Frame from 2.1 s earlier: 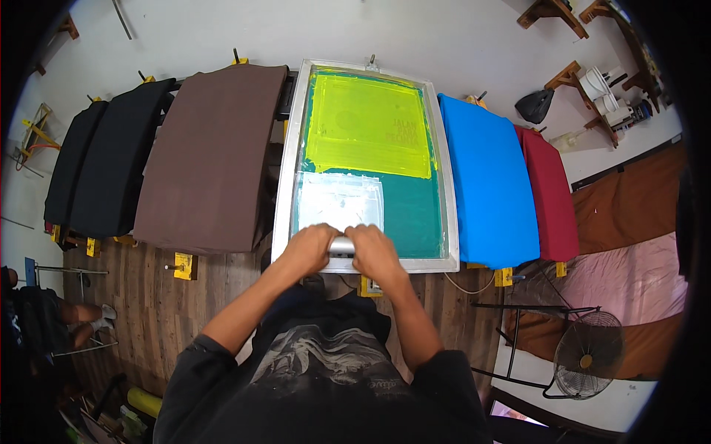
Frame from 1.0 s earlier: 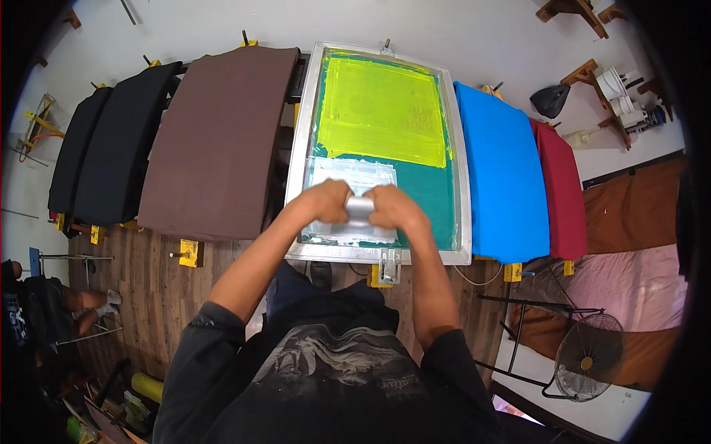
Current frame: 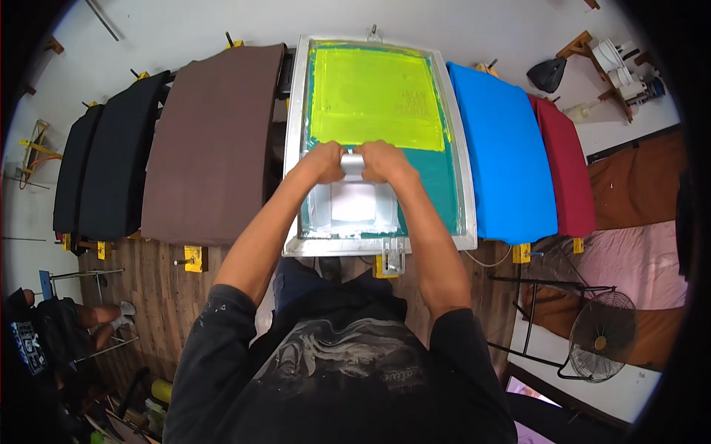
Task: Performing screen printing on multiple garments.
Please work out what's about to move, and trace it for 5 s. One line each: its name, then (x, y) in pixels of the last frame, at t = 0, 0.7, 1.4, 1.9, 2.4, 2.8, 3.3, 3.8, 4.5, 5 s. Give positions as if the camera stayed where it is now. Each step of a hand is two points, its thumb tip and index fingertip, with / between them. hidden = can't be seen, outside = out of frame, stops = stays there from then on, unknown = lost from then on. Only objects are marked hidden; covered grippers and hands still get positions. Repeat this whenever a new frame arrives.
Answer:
metal-handled squeegee: (352, 164) (354, 167) (355, 200) (357, 231) (351, 233) (359, 239) (134, 226) stops
aluminium-framed green printing screen: (378, 142) (378, 142) (378, 142) (378, 142) (378, 142) (378, 142) (378, 137) (376, 136) (291, 125) (211, 128)
left hand: (338, 177)/(342, 164) (334, 177)/(344, 170) (334, 210)/(346, 199) (337, 247)/(353, 223) (334, 253)/(350, 224) (349, 270)/(343, 223) (289, 212)/(283, 212) (284, 204)/(292, 220) (184, 201)/(203, 212) (127, 194)/(145, 204)
right hand: (368, 173)/(358, 160) (373, 178)/(368, 170) (373, 209)/(370, 200) (375, 244)/(369, 224) (365, 252)/(363, 225) (373, 264)/(386, 225) (463, 207)/(473, 212) (483, 197)/(473, 209) (435, 199)/(421, 210) (319, 178)/(319, 192)

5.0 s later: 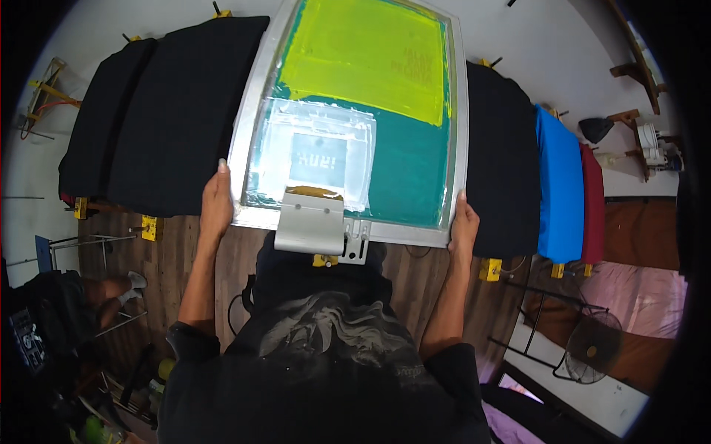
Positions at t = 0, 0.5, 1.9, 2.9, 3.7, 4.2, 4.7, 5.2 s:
metal-handled squeegee: (310, 222) (310, 222) (310, 222) (296, 237) (302, 199) (313, 147) (300, 187) (310, 147)
left hand: (222, 163)/(236, 177) (216, 175)/(228, 189) (228, 181)/(239, 189) (279, 253)/(271, 199) (281, 207)/(292, 203) (295, 160)/(305, 151) (286, 193)/(308, 175) (290, 153)/(303, 148)
right hand: (463, 192)/(448, 201) (454, 204)/(439, 216) (443, 202)/(436, 214) (357, 240)/(375, 205) (329, 213)/(322, 203) (342, 163)/(335, 151) (328, 198)/(319, 181) (335, 158)/(324, 145)

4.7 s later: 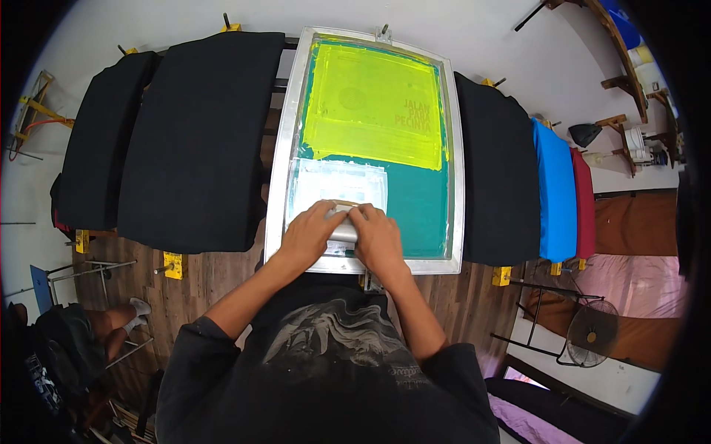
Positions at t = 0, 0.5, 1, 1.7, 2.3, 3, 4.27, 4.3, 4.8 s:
metal-handled squeegee: (344, 226) (345, 182) (341, 244) (338, 251) (341, 253) (340, 253) (337, 250) (337, 254) (336, 223)
left hand: (322, 227)/(343, 210) (322, 188)/(334, 182) (320, 247)/(339, 227) (315, 260)/(336, 237) (318, 262)/(339, 239) (318, 254)/(339, 230) (323, 246)/(339, 227) (322, 253)/(337, 233) (321, 225)/(339, 207)
right hand: (362, 230)/(354, 215) (364, 191)/(353, 178) (363, 251)/(353, 231) (359, 265)/(349, 240) (362, 270)/(351, 242) (359, 258)/(352, 238) (360, 249)/(352, 230) (359, 257)/(351, 238) (361, 225)/(352, 207)

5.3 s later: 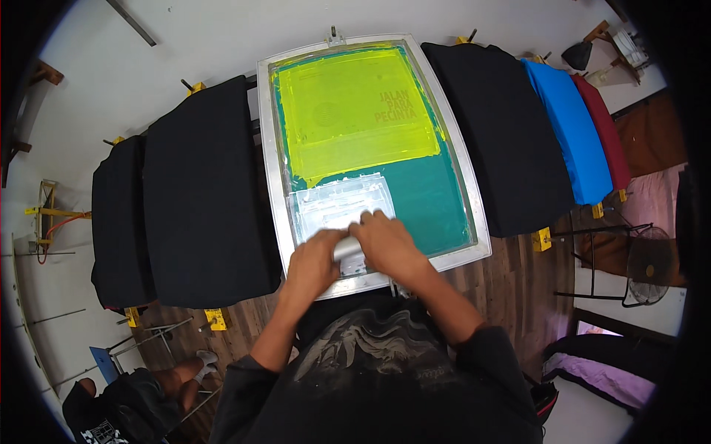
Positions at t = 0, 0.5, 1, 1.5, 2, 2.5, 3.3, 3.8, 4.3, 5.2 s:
metal-handled squeegee: (348, 246) (357, 271) (350, 245) (347, 223) (360, 269) (349, 227) (353, 246) (348, 220) (356, 262) (365, 248)
left hand: (332, 260)/(344, 234) (336, 289)/(350, 258) (330, 256)/(342, 232) (329, 234)/(343, 214) (342, 284)/(354, 256) (329, 240)/(341, 215) (335, 257)/(346, 235) (330, 230)/(343, 216) (336, 276)/(348, 248) (344, 259)/(351, 246)
right hand: (371, 250)/(356, 232) (378, 279)/(364, 260) (371, 251)/(356, 231) (366, 227)/(355, 212) (381, 275)/(367, 258) (371, 232)/(356, 214) (374, 253)/(360, 232) (371, 222)/(358, 211) (377, 267)/(366, 250) (380, 250)/(365, 235)

